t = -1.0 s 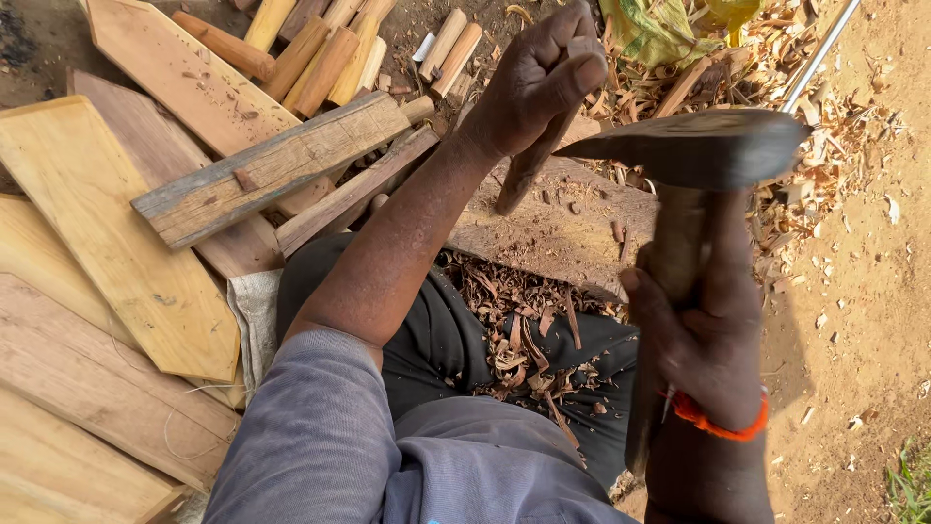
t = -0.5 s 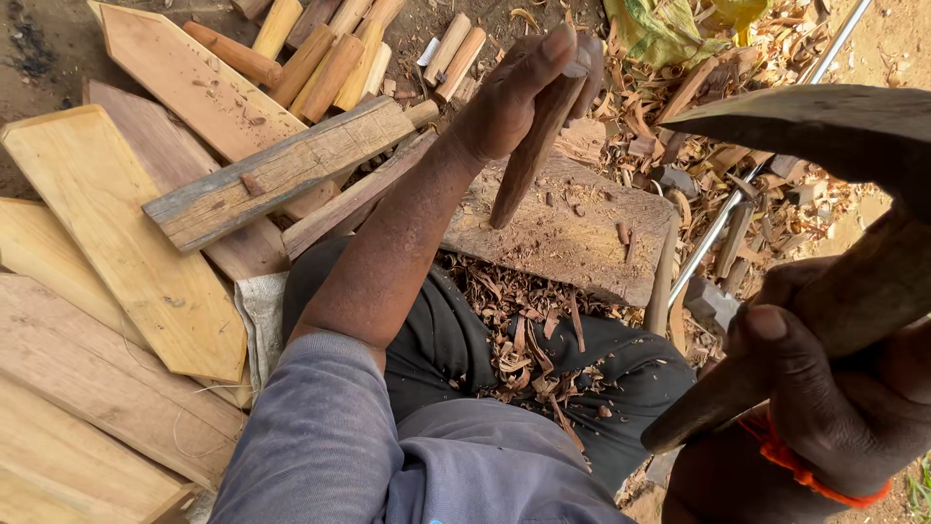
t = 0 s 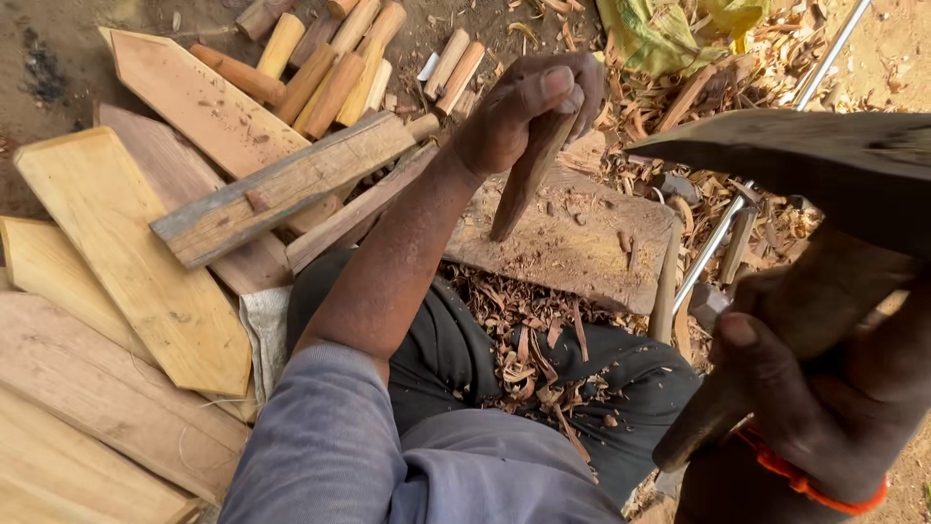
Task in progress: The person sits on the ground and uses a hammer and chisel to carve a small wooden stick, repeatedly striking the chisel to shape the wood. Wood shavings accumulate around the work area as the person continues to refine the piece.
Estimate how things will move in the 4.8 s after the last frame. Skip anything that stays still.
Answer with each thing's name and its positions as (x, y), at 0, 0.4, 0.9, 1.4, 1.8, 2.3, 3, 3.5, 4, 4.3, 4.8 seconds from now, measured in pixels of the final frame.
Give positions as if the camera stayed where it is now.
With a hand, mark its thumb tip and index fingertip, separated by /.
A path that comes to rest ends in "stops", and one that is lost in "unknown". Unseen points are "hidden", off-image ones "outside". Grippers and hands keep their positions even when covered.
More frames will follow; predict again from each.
steel-headed adze with wooden handle: (832, 279) (757, 258) (701, 237) (744, 256) (633, 259) (609, 260) (761, 277) (737, 272) (853, 298) (725, 248) (646, 255)
small dark brown wooden stick: (534, 163) (535, 159) (539, 154) (538, 165) (543, 173) (536, 175) (549, 169) (554, 165) (548, 167) (547, 172) (556, 170)
left hand: (575, 68)/(582, 110) (564, 79)/(571, 117) (574, 70)/(587, 104) (580, 91)/(592, 115) (593, 99)/(592, 114) (602, 95)/(589, 106) (615, 117)/(582, 106) (623, 119)/(582, 105) (589, 114)/(588, 126) (603, 113)/(593, 123) (622, 128)/(597, 114)
right hand: (703, 324)/(857, 222) (678, 310)/(803, 202) (642, 297)/(745, 194) (675, 312)/(812, 207) (615, 294)/(670, 196) (605, 290)/(655, 194) (670, 318)/(806, 210) (664, 324)/(783, 224) (719, 338)/(914, 239) (675, 301)/(792, 188) (617, 294)/(673, 202)

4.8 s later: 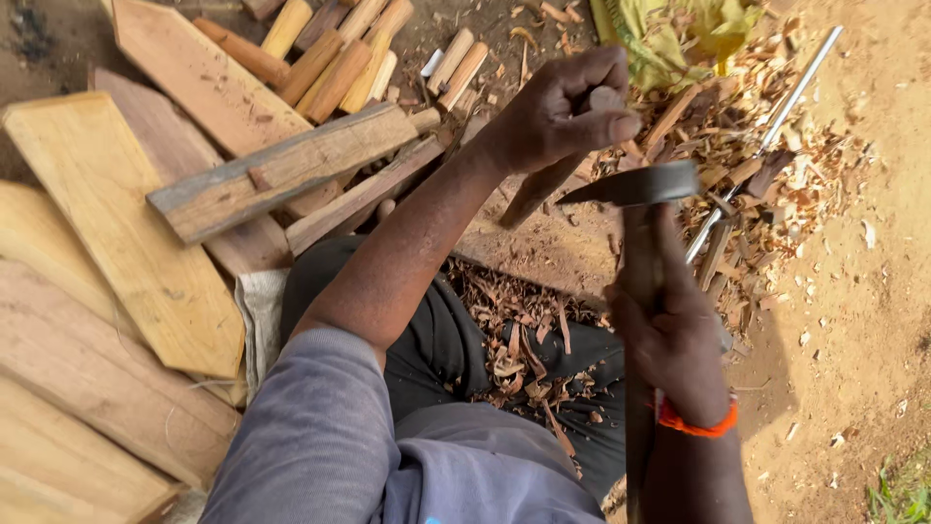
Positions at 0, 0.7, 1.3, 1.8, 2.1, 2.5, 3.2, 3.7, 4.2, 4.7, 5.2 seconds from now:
steel-headed adze with wooden handle: (640, 250) (692, 253) (611, 243) (597, 254) (674, 258) (719, 276) (776, 289) (796, 294) (729, 275) (700, 265) (641, 257)
small dark brown wooden stick: (554, 166) (553, 164) (546, 160) (536, 161) (541, 155) (540, 172) (545, 171) (554, 175) (554, 179) (549, 175) (544, 178)
left hand: (620, 126)/(595, 113) (619, 114)/(588, 100) (612, 111)/(586, 104) (596, 100)/(583, 104) (584, 102)/(574, 107) (587, 101)/(591, 127) (597, 103)/(597, 117) (623, 133)/(592, 116) (618, 127)/(589, 117) (593, 121)/(590, 129) (591, 122)/(586, 130)
right hand: (610, 289)/(667, 199) (650, 300)/(752, 202) (596, 280)/(642, 189) (584, 280)/(622, 190) (630, 305)/(708, 216) (669, 322)/(761, 233) (683, 325)/(821, 232) (699, 330)/(847, 233) (673, 328)/(782, 236) (663, 311)/(770, 205) (621, 300)/(693, 193)

